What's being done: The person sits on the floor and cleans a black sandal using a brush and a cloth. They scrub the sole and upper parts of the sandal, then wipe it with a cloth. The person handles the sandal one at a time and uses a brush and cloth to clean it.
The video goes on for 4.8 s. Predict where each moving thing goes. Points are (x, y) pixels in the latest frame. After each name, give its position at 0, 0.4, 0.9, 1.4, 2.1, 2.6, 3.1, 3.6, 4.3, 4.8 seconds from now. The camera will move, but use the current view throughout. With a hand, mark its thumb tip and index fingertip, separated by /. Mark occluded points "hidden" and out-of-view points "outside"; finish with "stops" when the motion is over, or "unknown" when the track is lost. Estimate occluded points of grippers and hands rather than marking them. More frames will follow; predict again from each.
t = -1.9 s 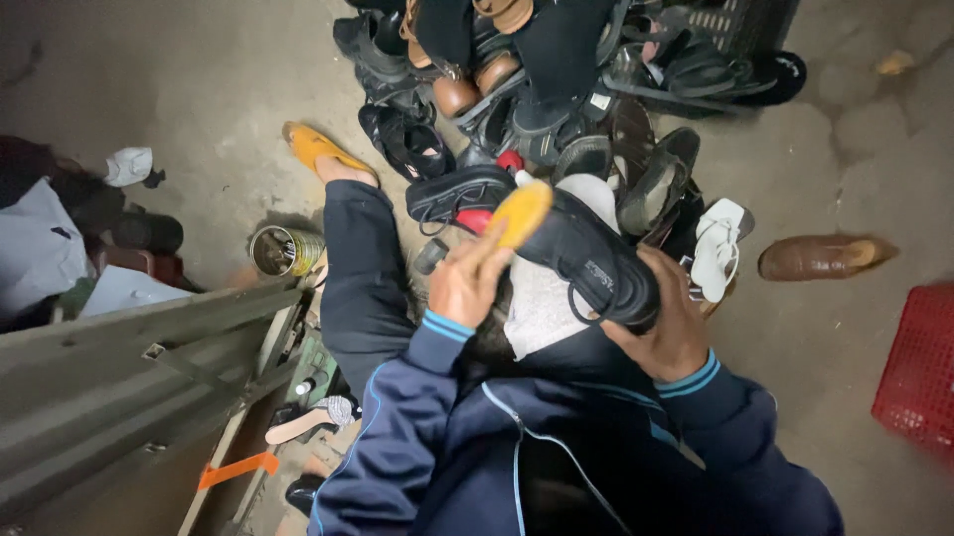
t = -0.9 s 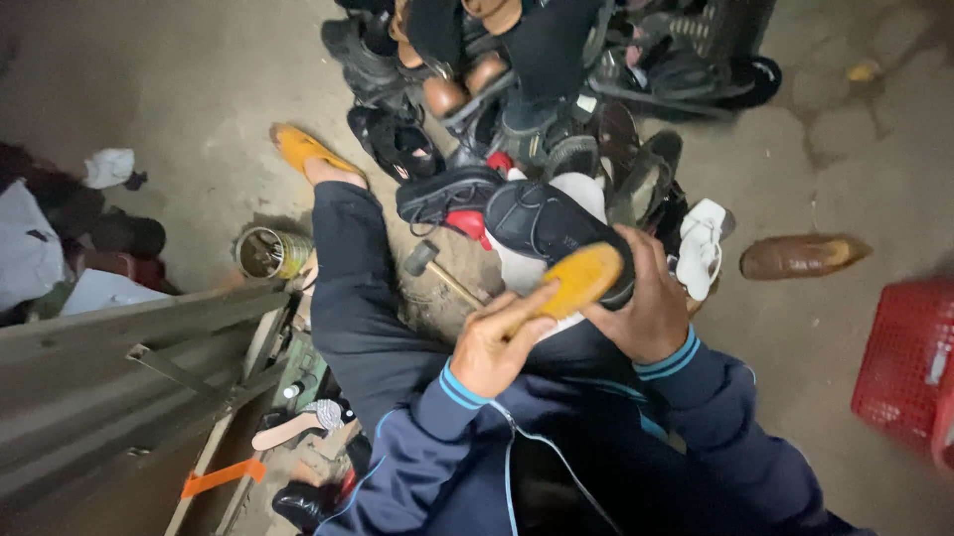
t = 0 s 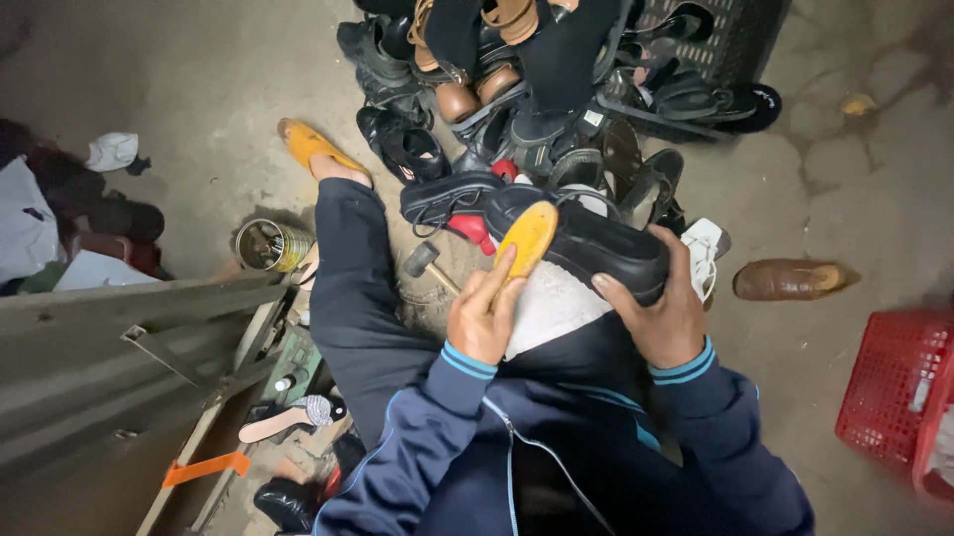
yellow wooden shoe brush: (526, 241) (560, 256) (461, 221) (512, 235) (560, 280) (579, 288) (576, 290) (490, 229) (556, 255) (503, 236)
black lace-up platform shoe: (581, 244) (578, 245) (574, 253) (590, 249) (570, 245) (562, 241) (554, 238) (587, 263) (594, 249) (603, 254)
left hand: (525, 290)/(524, 263) (530, 289)/(531, 269) (464, 265)/(452, 236) (507, 281)/(500, 247) (532, 313)/(532, 295) (553, 324)/(555, 292) (541, 326)/(547, 301) (499, 284)/(499, 265) (540, 296)/(538, 257) (507, 273)/(499, 238)
right hand: (598, 274)/(653, 220) (623, 274)/(645, 240) (628, 279)/(651, 242) (605, 292)/(660, 229) (592, 296)/(639, 242) (586, 292)/(628, 233) (591, 293)/(610, 236) (623, 309)/(654, 253) (570, 281)/(613, 199) (553, 268)/(559, 218)

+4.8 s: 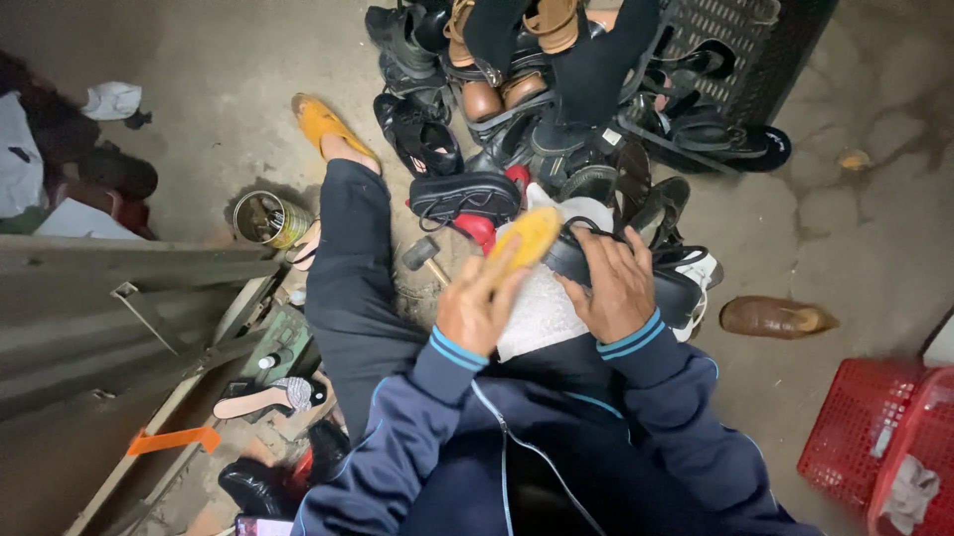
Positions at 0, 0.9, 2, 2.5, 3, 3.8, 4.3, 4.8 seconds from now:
yellow wooden shoe brush: (523, 241) (511, 261) (537, 280) (602, 319) (568, 300) (488, 253) (527, 269) (542, 285)
black lace-up platform shoe: (614, 272) (605, 267) (599, 276) (594, 277) (586, 275) (593, 279) (591, 281) (572, 274)
left hand: (521, 278)/(519, 243) (516, 291)/(510, 258) (540, 329)/(535, 287) (586, 362)/(587, 315) (547, 327)/(549, 300) (497, 282)/(490, 259) (522, 300)/(517, 266) (531, 316)/(528, 290)
right hand: (563, 279)/(576, 232) (558, 287)/(567, 242) (587, 309)/(627, 271) (626, 337)/(659, 290) (615, 329)/(639, 291) (632, 326)/(652, 287) (633, 326)/(646, 286) (616, 325)/(621, 288)

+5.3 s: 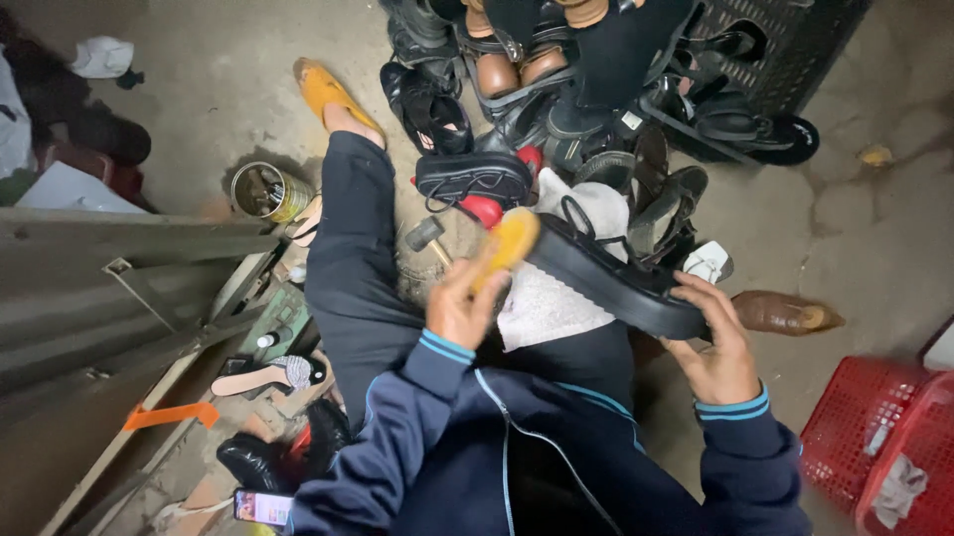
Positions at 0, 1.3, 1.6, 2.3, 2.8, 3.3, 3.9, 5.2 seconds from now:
yellow wooden shoe brush: (505, 246) (530, 256) (526, 258) (548, 274) (572, 269) (559, 261) (563, 279) (538, 288)
black lace-up platform shoe: (611, 278) (614, 271) (605, 263) (612, 258) (629, 273) (619, 284) (571, 247) (622, 239)
left hand: (511, 286)/(507, 263) (529, 282)/(520, 249) (522, 286)/(512, 247) (547, 316)/(543, 276) (565, 307)/(568, 279) (554, 293)/(553, 258) (558, 314)/(559, 279) (529, 318)/(523, 273)
right hand: (659, 331)/(672, 290) (551, 280)/(573, 223) (561, 280)/(577, 221) (619, 310)/(676, 265) (646, 330)/(694, 296) (633, 368)/(714, 280) (575, 312)/(622, 247) (582, 266)/(628, 178)

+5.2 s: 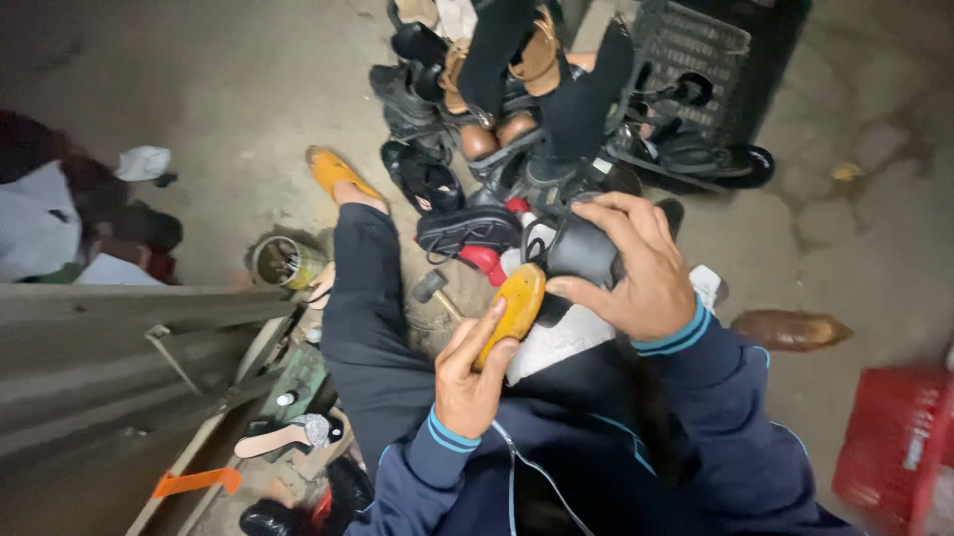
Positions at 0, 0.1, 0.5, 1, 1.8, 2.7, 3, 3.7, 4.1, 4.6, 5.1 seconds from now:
yellow wooden shoe brush: (513, 310) (506, 310) (473, 291) (444, 250) (470, 336) (473, 269) (477, 268) (519, 291) (507, 275) (534, 289) (558, 267)
black lace-up platform shoe: (578, 259) (559, 250) (522, 256) (495, 270) (522, 255) (524, 279) (528, 270) (536, 247) (545, 273) (535, 254) (565, 235)
left hand: (509, 337)/(498, 298) (503, 335)/(489, 297) (472, 314)/(456, 278) (452, 292)/(429, 257) (476, 367)/(456, 337) (480, 317)/(463, 276) (484, 314)/(469, 276) (511, 330)/(500, 290) (504, 320)/(499, 287) (518, 325)/(511, 286) (552, 305)/(535, 262)
right hand: (549, 286)/(575, 208) (533, 266)/(555, 197) (488, 283)/(511, 201) (483, 301)/(477, 217) (518, 288)/(525, 181) (528, 323)/(500, 217) (542, 312)/(510, 209) (524, 298)/(536, 193) (527, 312)/(531, 200) (536, 312)/(541, 200) (629, 213)/(587, 183)

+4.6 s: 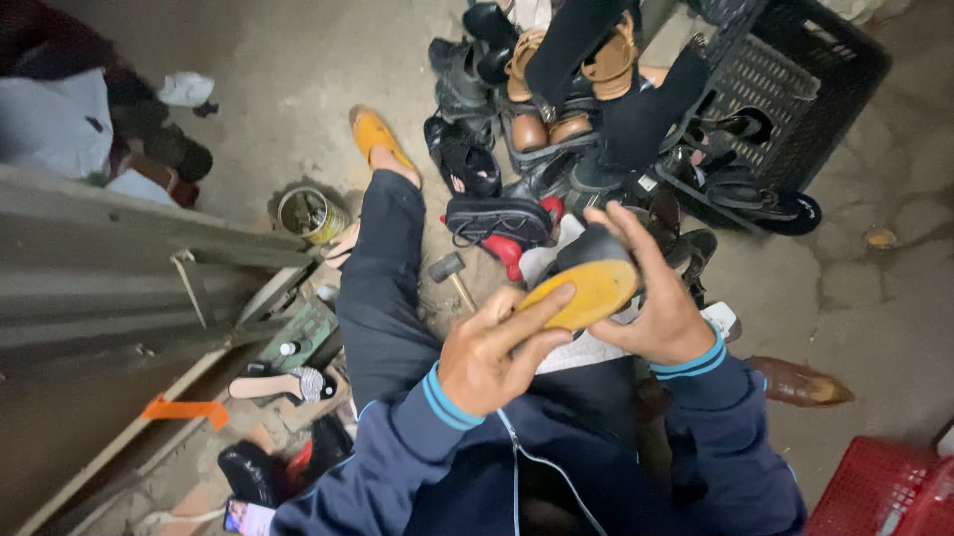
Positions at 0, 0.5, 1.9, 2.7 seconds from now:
yellow wooden shoe brush: (581, 295) (610, 277) (600, 293) (556, 273)
black lace-up platform shoe: (587, 261) (622, 247) (651, 299) (664, 298)
left hand: (556, 327)/(560, 287) (593, 314)/(588, 268) (591, 321)/(595, 281) (562, 294)/(560, 270)
right hand: (574, 318)/(607, 207) (697, 239)/(655, 200) (712, 280)/(679, 234) (760, 283)/(735, 264)

